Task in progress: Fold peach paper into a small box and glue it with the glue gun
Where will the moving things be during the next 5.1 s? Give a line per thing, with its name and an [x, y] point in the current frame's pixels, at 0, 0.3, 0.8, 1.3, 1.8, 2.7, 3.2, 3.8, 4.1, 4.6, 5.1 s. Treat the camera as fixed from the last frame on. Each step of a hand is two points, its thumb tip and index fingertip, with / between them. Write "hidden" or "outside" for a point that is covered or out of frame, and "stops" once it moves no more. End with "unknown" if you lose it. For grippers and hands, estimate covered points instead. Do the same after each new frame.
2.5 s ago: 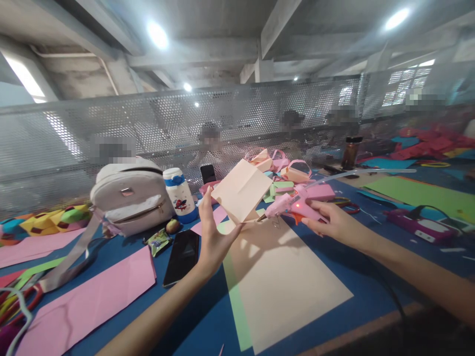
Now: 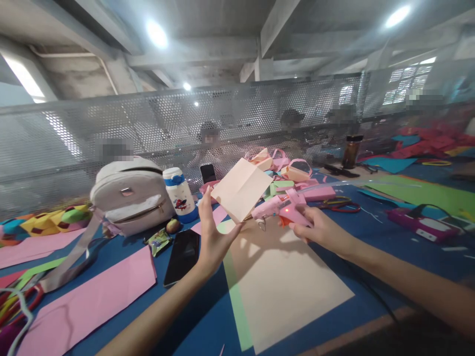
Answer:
pink glue gun: [285, 203] [283, 202] [282, 203] [283, 203] [285, 203] [284, 202] [287, 202] [290, 201] [293, 200] [297, 200] [300, 200]
right hand: [290, 228]/[292, 226] [286, 226]/[283, 226] [284, 226]/[283, 228] [278, 218]/[291, 231] [282, 217]/[294, 232] [280, 218]/[299, 233] [284, 217]/[304, 232] [288, 216]/[309, 233] [292, 214]/[316, 236] [297, 214]/[322, 235] [299, 215]/[322, 235]

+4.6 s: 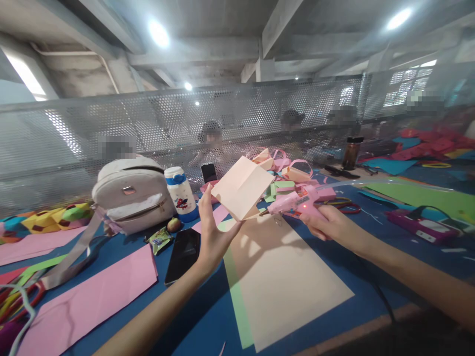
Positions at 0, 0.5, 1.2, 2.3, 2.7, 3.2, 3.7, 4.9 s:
pink glue gun: [298, 200] [301, 200] [303, 200] [302, 200] [301, 199] [300, 199] [313, 187] [326, 212]
right hand: [298, 213]/[322, 235] [300, 214]/[323, 235] [300, 213]/[322, 235] [299, 213]/[320, 233] [299, 213]/[321, 234] [299, 212]/[307, 227] [311, 191]/[324, 209] [325, 221]/[330, 227]

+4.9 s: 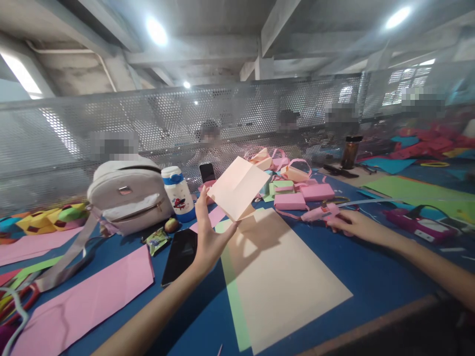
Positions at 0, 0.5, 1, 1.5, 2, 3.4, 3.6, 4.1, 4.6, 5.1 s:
folded peach paper box: [238, 188] [240, 188] [244, 191] stops
left hand: [238, 218]/[206, 187] [240, 219]/[209, 188] [242, 222]/[233, 201] [244, 223]/[238, 206] stops
right hand: [324, 221]/[328, 227] [332, 251]/[318, 235] [259, 220]/[256, 206] [259, 214]/[259, 210] [258, 212]/[258, 212] [257, 213]/[257, 214] [257, 214]/[257, 215] [252, 216]/[253, 217] [247, 220]/[249, 221] [245, 223]/[246, 222]

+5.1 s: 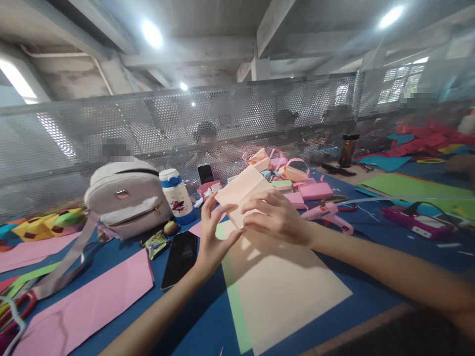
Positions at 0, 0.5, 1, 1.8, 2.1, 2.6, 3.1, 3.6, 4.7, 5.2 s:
right hand: [244, 224]/[245, 224] [245, 222]/[247, 222] [255, 217]/[255, 217] [257, 214]/[257, 214] [257, 214]/[258, 214] [258, 212]/[258, 214] [257, 214]/[258, 215] [257, 216]/[257, 217] [257, 216]/[256, 217] [259, 212]/[259, 214]

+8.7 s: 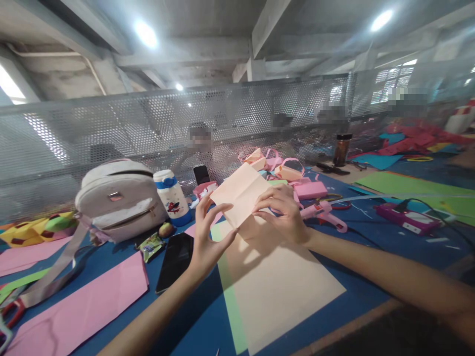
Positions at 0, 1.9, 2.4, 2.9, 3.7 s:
folded peach paper box: [240, 195] [236, 210] [237, 263] [235, 256] [235, 260]
left hand: [237, 225]/[232, 209] [203, 205]/[224, 201] [211, 233]/[229, 239] stops
right hand: [254, 211]/[254, 212] [254, 180]/[251, 182] [200, 189]/[200, 182] [201, 186]/[199, 181] [205, 193]/[204, 187]

